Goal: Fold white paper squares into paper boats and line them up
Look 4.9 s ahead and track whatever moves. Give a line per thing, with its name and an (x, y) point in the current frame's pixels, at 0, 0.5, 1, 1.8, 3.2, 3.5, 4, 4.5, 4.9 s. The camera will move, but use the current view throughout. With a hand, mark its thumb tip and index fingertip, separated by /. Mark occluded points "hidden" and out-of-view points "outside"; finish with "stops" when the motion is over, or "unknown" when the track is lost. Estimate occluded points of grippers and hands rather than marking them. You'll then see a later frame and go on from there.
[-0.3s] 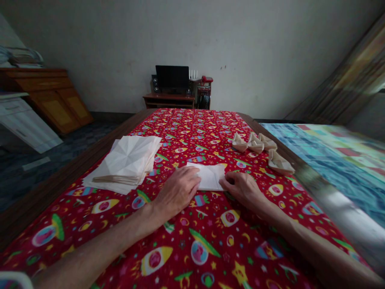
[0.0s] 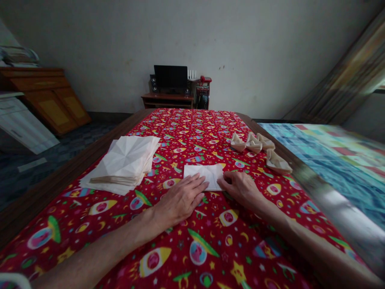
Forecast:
white paper square: (205, 177) (204, 177) (204, 177) (204, 177) (204, 176) (205, 175) (201, 189) (199, 184) (199, 180)
left hand: (203, 195)/(210, 184) (203, 197)/(211, 185) (205, 202)/(214, 191) (193, 205)/(203, 193) (188, 181)/(193, 172) (192, 192)/(197, 178) (186, 192)/(196, 193) (190, 195)/(192, 194) (185, 184)/(187, 169)
right hand: (221, 180)/(228, 188) (221, 179)/(227, 188) (223, 179)/(225, 181) (221, 213)/(215, 192) (206, 194)/(201, 193) (210, 192)/(207, 194) (216, 189)/(211, 191) (216, 192)/(214, 197) (213, 184)/(214, 191)

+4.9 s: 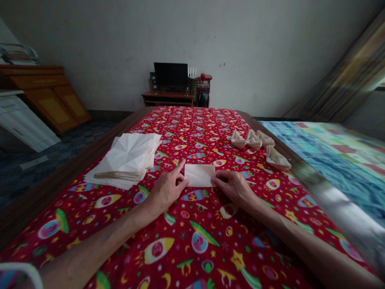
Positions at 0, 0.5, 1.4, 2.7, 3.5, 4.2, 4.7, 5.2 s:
white paper square: (200, 176) (200, 177) (200, 176) (200, 176) (202, 177) (202, 186) stops
left hand: (187, 180)/(188, 165) (189, 180)/(194, 175) (202, 198)/(209, 185) (200, 200)/(206, 185) (191, 182)/(198, 181) (193, 199)/(195, 198) (198, 204)/(193, 209) (192, 197)/(186, 202)
right hand: (214, 179)/(215, 186) (214, 180)/(216, 185) (212, 187)/(207, 184) (209, 206)/(202, 187) (214, 181)/(215, 184) (214, 204)/(213, 208) (212, 200)/(211, 204) (216, 198)/(214, 200)

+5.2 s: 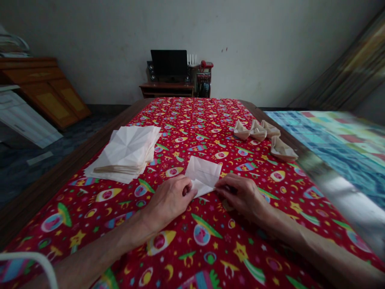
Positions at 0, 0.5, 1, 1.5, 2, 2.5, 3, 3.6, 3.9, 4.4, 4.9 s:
left hand: (194, 189)/(188, 195) (193, 191)/(187, 195) (198, 198)/(213, 192) (198, 203)/(212, 196) (194, 204)/(212, 195) (185, 209)/(206, 197) (174, 216)/(195, 204) (193, 208)/(192, 203) (192, 195)/(198, 193) (188, 184)/(199, 184) (183, 193)/(199, 189)
right hand: (218, 191)/(216, 192) (222, 202)/(213, 194) (222, 202)/(212, 196) (224, 199)/(213, 196) (218, 201)/(210, 194) (219, 202)/(212, 196) (220, 201)/(213, 194) (217, 173)/(213, 163) (219, 175)/(215, 165) (223, 202)/(213, 192) (219, 206)/(209, 202)

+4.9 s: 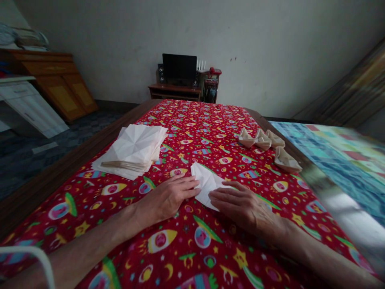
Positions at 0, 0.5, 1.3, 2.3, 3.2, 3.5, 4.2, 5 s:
white paper square: (208, 185) (204, 181) (204, 179) (206, 179) (210, 181) (210, 181) (209, 183) (205, 178)
left hand: (185, 195)/(202, 192) (187, 196)/(202, 196) (190, 200)/(204, 196) (190, 203)/(205, 196) (193, 195)/(210, 189) (204, 188)/(211, 187) (204, 188)/(208, 161) (198, 176)/(199, 165)
right hand: (221, 210)/(211, 206) (212, 186)/(216, 194) (210, 185)/(215, 189) (209, 212)/(199, 200) (234, 215)/(218, 202) (223, 194)/(223, 197) (223, 191)/(223, 184) (216, 178)/(215, 171)

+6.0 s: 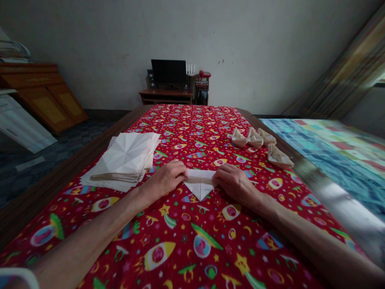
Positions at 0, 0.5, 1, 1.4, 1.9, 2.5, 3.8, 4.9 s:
left hand: (186, 175)/(185, 179) (176, 183)/(187, 183) (210, 211)/(214, 188) (191, 203)/(197, 184) (191, 181)/(189, 176) (192, 184)/(187, 180) (190, 190)/(191, 193) (187, 179)/(187, 174)
right hand: (216, 178)/(217, 183) (222, 194)/(214, 189) (222, 200)/(209, 189) (222, 204)/(212, 187) (212, 182)/(215, 179) (212, 182)/(213, 173) (220, 194)/(217, 194) (218, 180)/(226, 187)

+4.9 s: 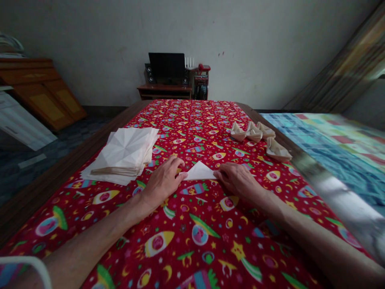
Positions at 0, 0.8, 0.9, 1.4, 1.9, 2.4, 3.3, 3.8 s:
white paper square: (200, 172) (199, 169) (199, 169) (200, 172) (196, 172) (194, 172) (190, 164) (192, 165)
left hand: (186, 173)/(186, 168) (208, 197)/(211, 178) (208, 197)/(210, 178) (187, 195)/(195, 180) (179, 177)/(186, 175) (182, 167)/(189, 164) (195, 168)/(195, 162) (195, 171)/(197, 164)
right hand: (217, 173)/(225, 180) (218, 178)/(210, 168) (215, 190)/(201, 175) (215, 203)/(207, 182) (203, 184)/(203, 184) (205, 178)/(201, 180) (202, 176)/(199, 178) (203, 169)/(201, 169)

